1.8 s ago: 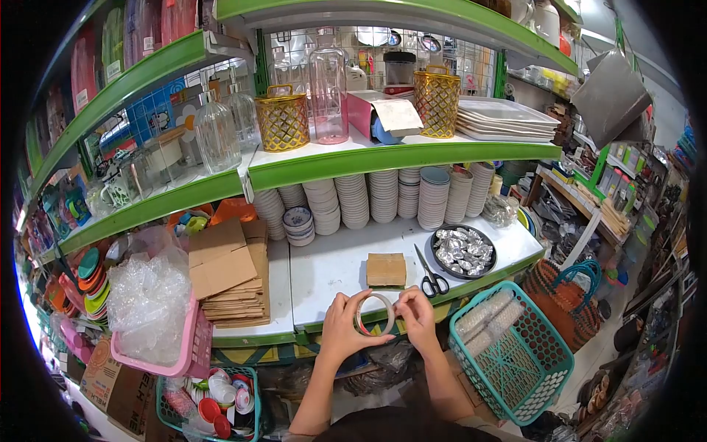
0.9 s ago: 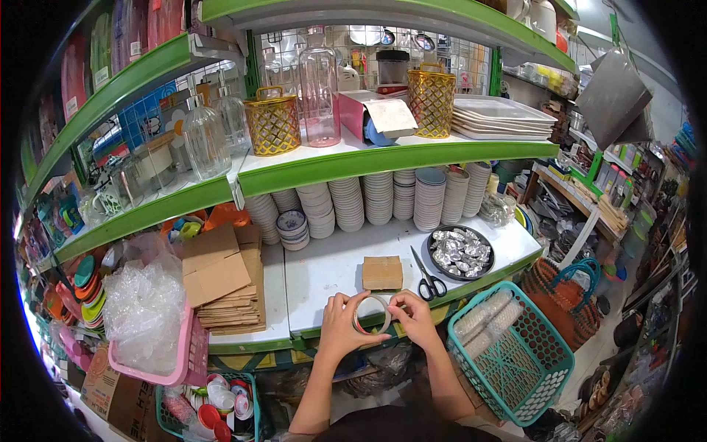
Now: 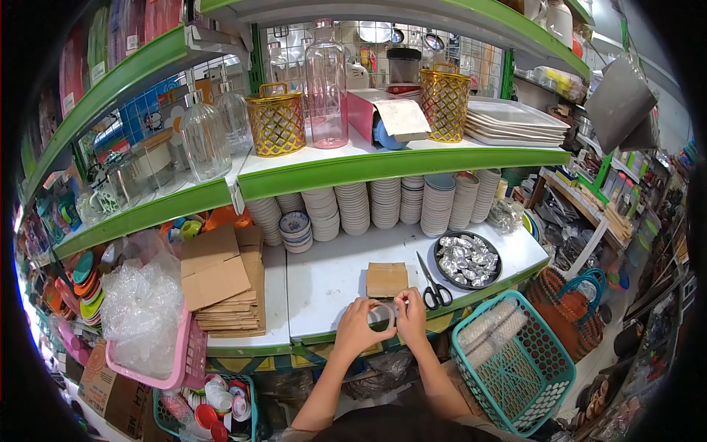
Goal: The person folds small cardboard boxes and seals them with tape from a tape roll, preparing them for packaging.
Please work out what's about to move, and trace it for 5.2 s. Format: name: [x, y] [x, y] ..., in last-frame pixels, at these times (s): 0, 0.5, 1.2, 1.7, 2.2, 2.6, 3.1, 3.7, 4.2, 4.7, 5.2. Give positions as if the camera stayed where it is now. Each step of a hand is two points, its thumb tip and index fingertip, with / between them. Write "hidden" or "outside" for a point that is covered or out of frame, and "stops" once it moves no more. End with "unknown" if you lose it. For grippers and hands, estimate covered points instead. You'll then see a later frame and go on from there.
roll of clear tape: [380, 317] [383, 315] [379, 324] [382, 335] [381, 336] stops
small brown cardboard box: [387, 280] [387, 280] [387, 280] [387, 280] [387, 280] [387, 280] [387, 280] [387, 302] stops
left hand: [394, 331]/[378, 304] [397, 327]/[371, 291] unknown
right hand: [397, 299]/[400, 299] [398, 297]/[402, 297] [397, 307]/[400, 307] [399, 316]/[402, 316] [392, 313]/[396, 312] [386, 310]/[389, 307] [384, 307]/[386, 304] [383, 308]/[384, 305] [383, 306]/[385, 296] stops

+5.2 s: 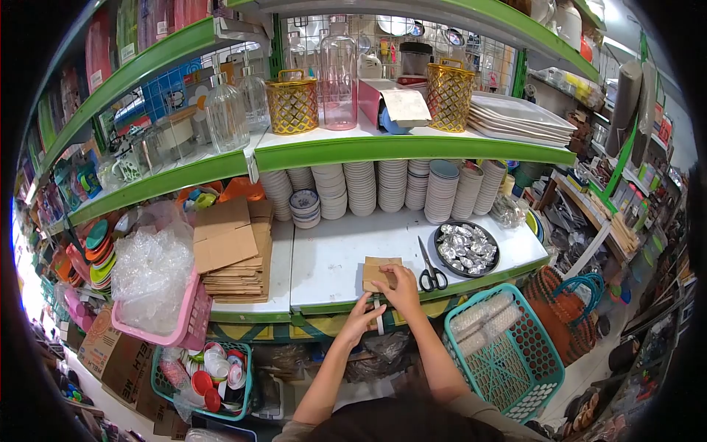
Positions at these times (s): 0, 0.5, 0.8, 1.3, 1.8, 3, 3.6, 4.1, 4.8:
black-handled scissors: [430, 269] [430, 269] [430, 269] [430, 269] [430, 269] [430, 269] [429, 268] [430, 280] [432, 308]
right hand: [374, 282]/[385, 271] [376, 291]/[383, 269] [376, 290]/[384, 269] [374, 282]/[383, 269] [372, 286]/[382, 270] [385, 272]/[391, 266] [428, 278]/[437, 267] [428, 279]/[426, 277] [443, 319]/[437, 309]

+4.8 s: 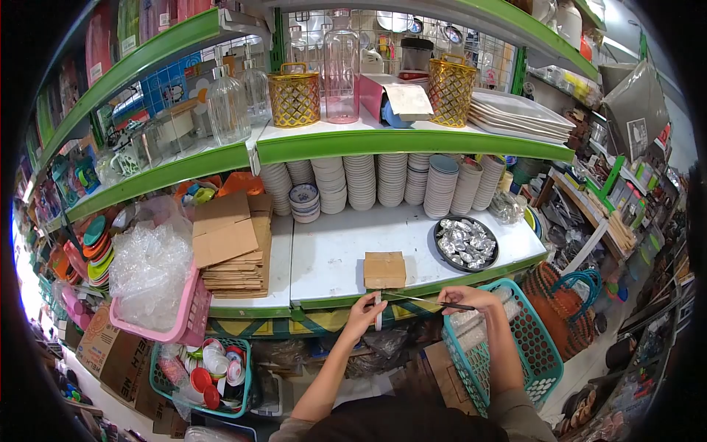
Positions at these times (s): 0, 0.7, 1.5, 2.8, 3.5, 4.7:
roll of clear tape: [377, 313] [377, 313] [377, 314] [331, 277] stops
black-handled scissors: [433, 302] [415, 299] [422, 298] [419, 266] [413, 263] [404, 239]
left hand: [385, 303]/[379, 294] [384, 301]/[379, 297] [385, 302]/[381, 294] [347, 280]/[337, 268] [348, 277]/[340, 266] [365, 264]/[365, 251]
right hand: [443, 313]/[438, 303] [426, 310]/[419, 300] [434, 305]/[422, 298] [420, 277]/[425, 268] [416, 277]/[418, 264] [397, 260]/[397, 254]

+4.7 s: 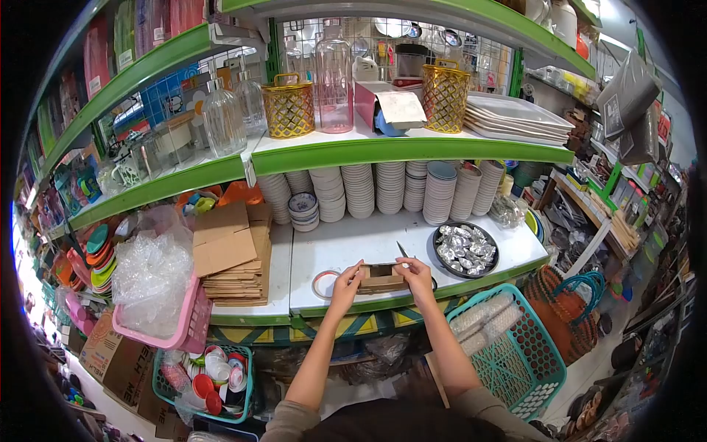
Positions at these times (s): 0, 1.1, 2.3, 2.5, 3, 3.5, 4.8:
right hand: [395, 268]/[395, 261] [392, 272]/[398, 266] [391, 273]/[388, 265] [389, 270]/[389, 267] [376, 271]/[387, 267] stops

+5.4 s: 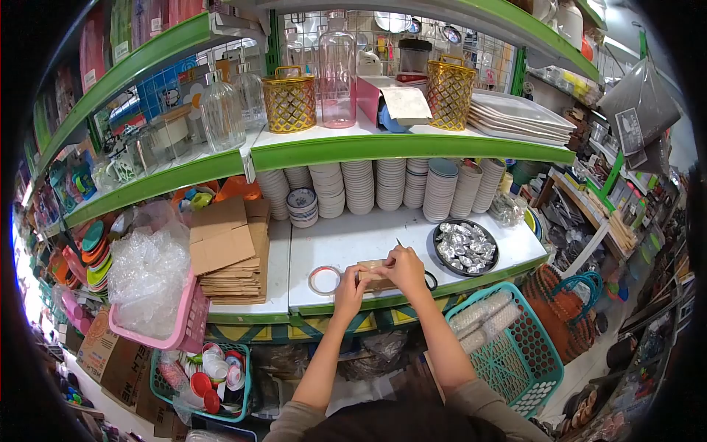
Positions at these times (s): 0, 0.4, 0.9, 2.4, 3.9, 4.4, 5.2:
small brown cardboard box: [377, 276] [377, 275] [376, 276] [381, 276] [386, 274] [401, 271] [408, 267]
left hand: [368, 277]/[362, 269] [368, 276]/[360, 268] [367, 278]/[360, 270] [363, 277]/[355, 268] [379, 292]/[366, 261] [394, 287]/[382, 259] [402, 280]/[390, 256]
right hand: [375, 272]/[389, 267] [376, 271]/[389, 265] [372, 265]/[390, 266] [404, 270]/[402, 269] [407, 283]/[410, 263] [440, 283]/[448, 267] [451, 276]/[452, 270]

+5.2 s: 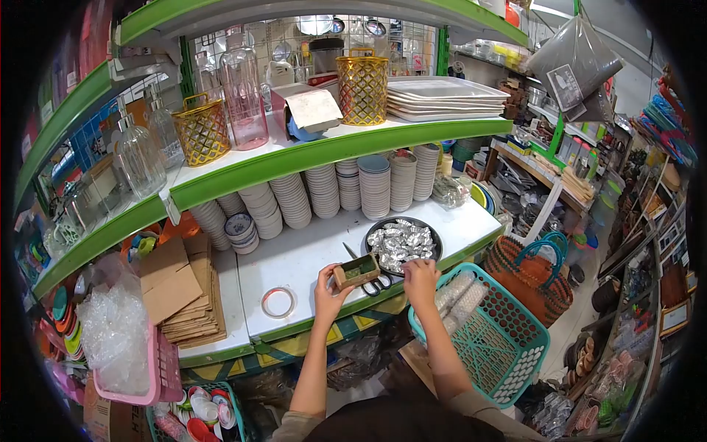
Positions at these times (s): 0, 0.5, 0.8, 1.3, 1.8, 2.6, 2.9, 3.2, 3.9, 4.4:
small silver foil piece: hidden [397, 261] [394, 258] [357, 267] [359, 273] hidden hidden hidden hidden hidden
small silver foil piece: hidden hidden hidden hidden hidden [397, 254] [398, 257] [399, 256] [368, 262] [363, 270]
right hand: [403, 272]/[403, 266] [399, 267]/[396, 263] [391, 262]/[394, 254] [364, 272]/[358, 265] [401, 255]/[398, 248] [394, 261]/[399, 254] [396, 254]/[400, 253] [398, 250]/[399, 250] [371, 262]/[368, 258] [389, 255]/[391, 249]

